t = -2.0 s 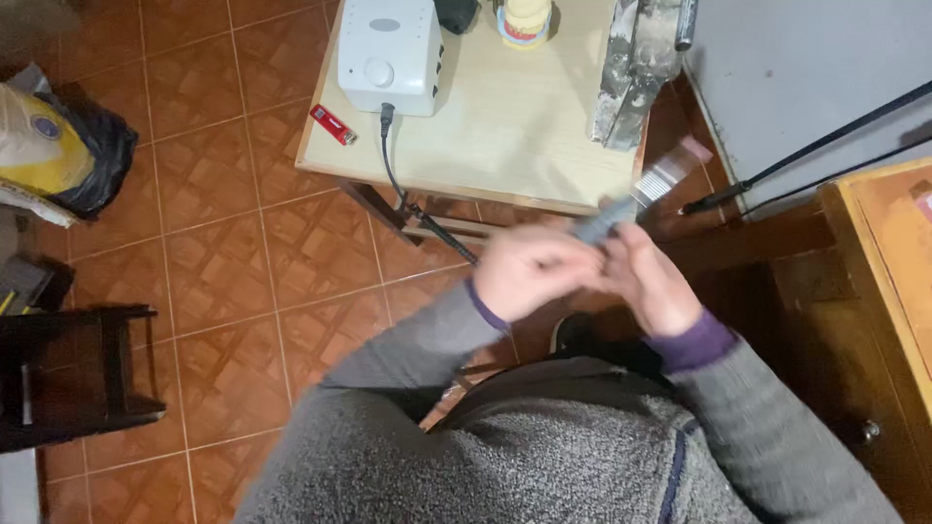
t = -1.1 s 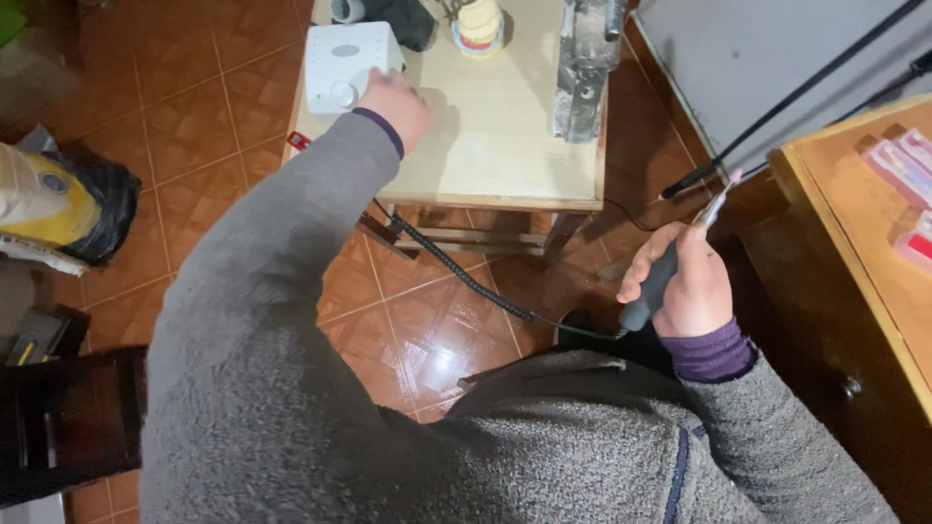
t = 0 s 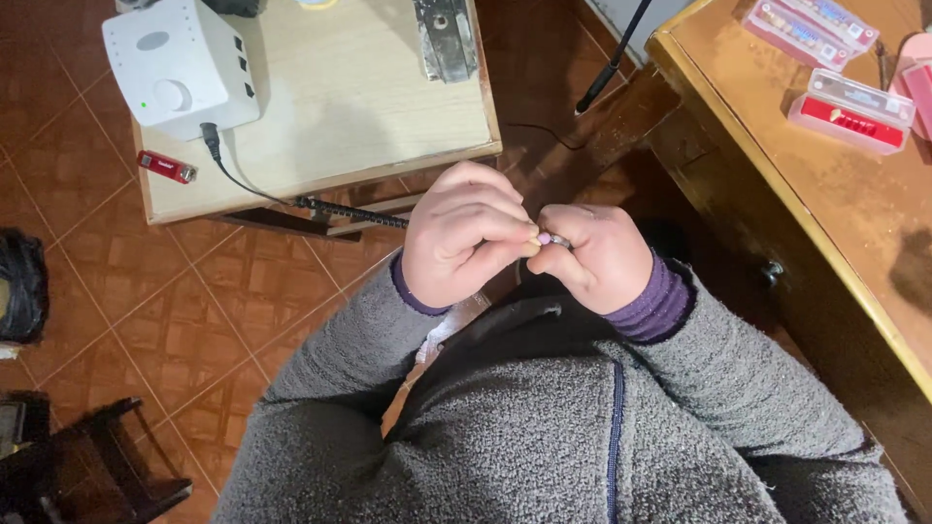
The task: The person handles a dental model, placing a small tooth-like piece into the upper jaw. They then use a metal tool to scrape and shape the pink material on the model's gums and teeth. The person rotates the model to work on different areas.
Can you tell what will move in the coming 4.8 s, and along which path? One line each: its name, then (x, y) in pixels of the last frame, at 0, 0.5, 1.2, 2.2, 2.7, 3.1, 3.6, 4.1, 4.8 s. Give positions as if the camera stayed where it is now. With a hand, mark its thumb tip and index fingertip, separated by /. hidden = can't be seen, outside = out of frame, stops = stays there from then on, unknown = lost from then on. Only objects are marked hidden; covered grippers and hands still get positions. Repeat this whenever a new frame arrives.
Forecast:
grey rotary handpiece with pink bur: (564, 243) (559, 244) (569, 240) (571, 246) (572, 246) (571, 245) (566, 251) (597, 231) (581, 240)
left hand: (535, 248)/(528, 231) (534, 242)/(527, 230) (535, 235)/(526, 225) (536, 241)/(526, 234) (535, 242)/(525, 235) (535, 247)/(523, 238) (533, 251)/(521, 240) (532, 237)/(523, 218) (472, 204)/(459, 206)
right hand: (527, 256)/(544, 249) (528, 248)/(548, 240) (527, 239)/(554, 236) (526, 248)/(548, 242) (531, 247)/(548, 246) (528, 252)/(552, 242) (523, 264)/(548, 247) (543, 228)/(540, 232) (535, 210)/(561, 200)

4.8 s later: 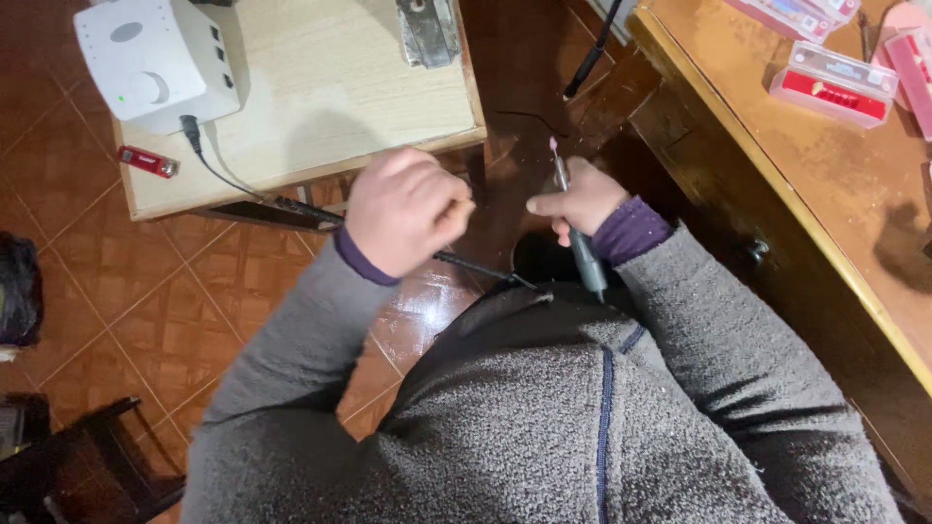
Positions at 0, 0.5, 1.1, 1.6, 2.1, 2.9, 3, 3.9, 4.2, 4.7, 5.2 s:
grey rotary handpiece with pink bur: (575, 230) (571, 225) (510, 167) (268, 104) (325, 67) stops
left hand: (467, 196)/(454, 199) (259, 117)/(260, 105) (533, 268)/(538, 263) (291, 139)/(291, 137) (543, 214)/(544, 205) (879, 368)/(883, 344) (858, 297)/(850, 250) (842, 298)/outside (835, 298)/outside (838, 295)/outside (830, 287)/outside
right hand: (533, 202)/(558, 191) (549, 200)/(563, 173) (510, 162)/(532, 106) (562, 217)/(534, 177) (651, 293)/(653, 248) outside outside outside outside outside outside

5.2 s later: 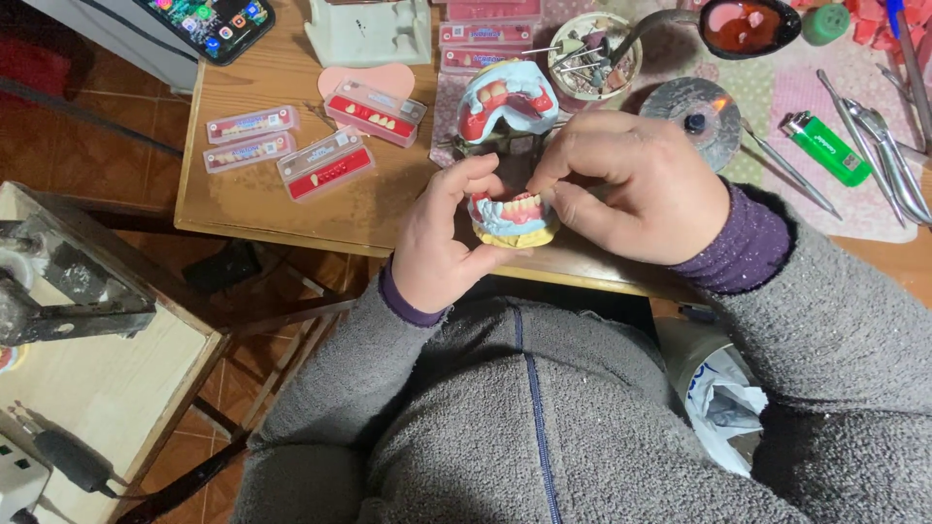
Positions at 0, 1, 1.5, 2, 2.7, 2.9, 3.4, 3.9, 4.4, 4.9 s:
dental model on hinged articulator: (510, 160) (500, 165) (499, 164) (504, 161) (504, 162) (505, 165) (505, 166) (507, 167) (512, 164) (536, 180)
left hand: (520, 248)/(486, 160) (512, 251)/(485, 164) (518, 251)/(483, 162) (521, 252)/(486, 163) (522, 249)/(486, 166) (524, 252)/(487, 167) (522, 254)/(488, 170) (512, 252)/(489, 168) (452, 225)/(403, 165) (504, 152)/(528, 100)
right hand: (560, 195)/(550, 191) (546, 200)/(540, 199) (547, 199)/(538, 189) (551, 196)/(545, 190) (552, 186)/(539, 179) (558, 195)/(548, 188) (560, 203)/(536, 196) (561, 207)/(540, 195) (601, 216)/(588, 163) (529, 268)/(611, 124)

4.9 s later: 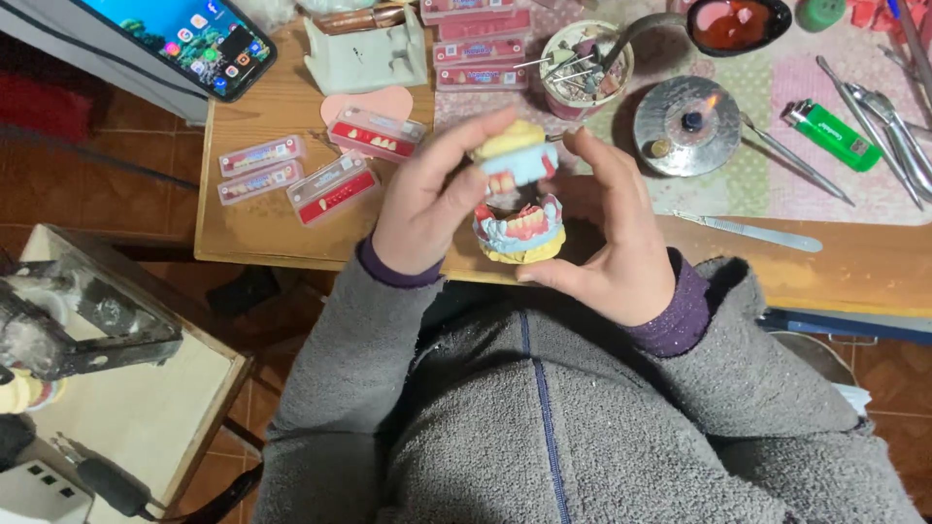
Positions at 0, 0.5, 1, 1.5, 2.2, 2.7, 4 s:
dental model on hinged articulator: (517, 192) (519, 202) (513, 206) (511, 208) (511, 205) (342, 152) (473, 190)
left hand: (482, 169)/(505, 115) (536, 285)/(524, 150) (541, 253)/(518, 159) (536, 266)/(519, 163) (509, 279)/(507, 142) (408, 263)/(239, 94) (510, 258)/(426, 119)
right hand: (519, 278)/(587, 132) (521, 275)/(551, 156) (516, 276)/(548, 161) (513, 279)/(550, 165) (648, 221)/(664, 198) (710, 212)/(730, 185) (790, 207)/(804, 206)

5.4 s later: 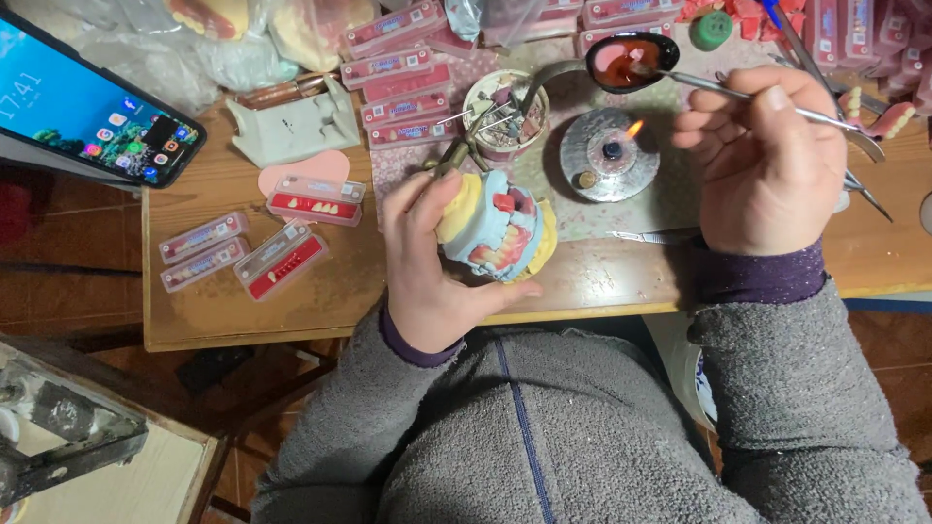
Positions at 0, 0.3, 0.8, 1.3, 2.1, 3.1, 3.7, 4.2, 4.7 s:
metal wax spatula: (757, 100) (728, 148) (676, 219) (628, 250) (711, 162) (637, 276) (628, 291) (625, 317) (622, 308)
left hand: (533, 288)/(448, 181) (534, 287)/(451, 183) (530, 287)/(446, 183) (531, 289)/(439, 186) (529, 283)/(456, 187) (529, 290)/(458, 198) stops
right hand: (765, 102)/(739, 109) (753, 152)/(727, 144) (723, 204)/(683, 227) (664, 262)/(635, 259) (744, 151)/(710, 164) (674, 284)/(635, 276) (657, 303)/(633, 286) (623, 329)/(612, 303) (628, 323)/(617, 295)

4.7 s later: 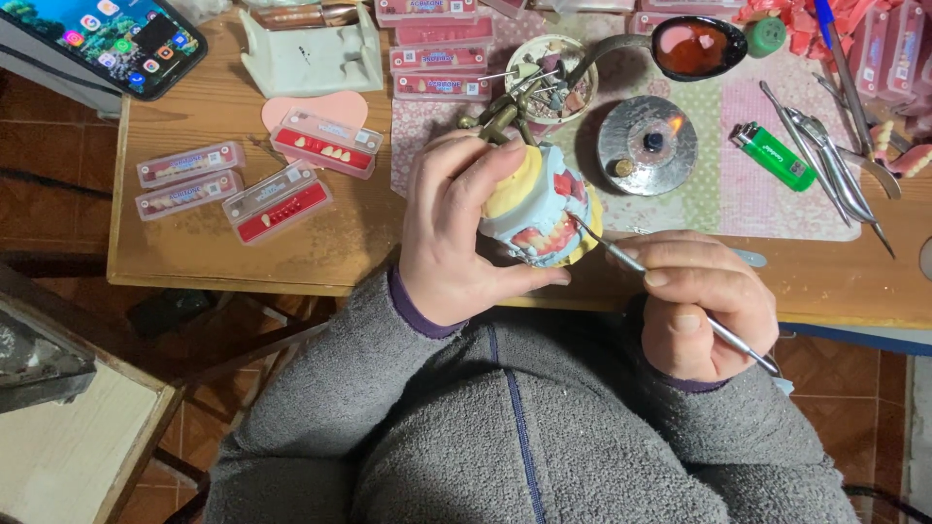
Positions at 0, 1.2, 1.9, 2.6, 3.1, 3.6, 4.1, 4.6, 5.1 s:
metal wax spatula: (680, 298) (808, 121) (675, 281) (677, 288) (762, 231) (770, 163) (764, 163) (767, 171) (778, 181)
left hand: (560, 274)/(514, 149) (565, 274)/(517, 144) (563, 273)/(501, 134) (563, 276)/(503, 136) (564, 277)/(506, 136) (569, 263)/(502, 135) (570, 286)/(515, 143) (566, 271)/(508, 131) (564, 265)/(507, 131)
right hand: (682, 315)/(664, 284) (859, 114)/(819, 112) (706, 296)/(667, 274) (684, 310)/(659, 285) (778, 237)/(736, 209) (790, 159)/(759, 173) (795, 172)/(767, 181) (797, 152)/(762, 168) (795, 174)/(753, 168)

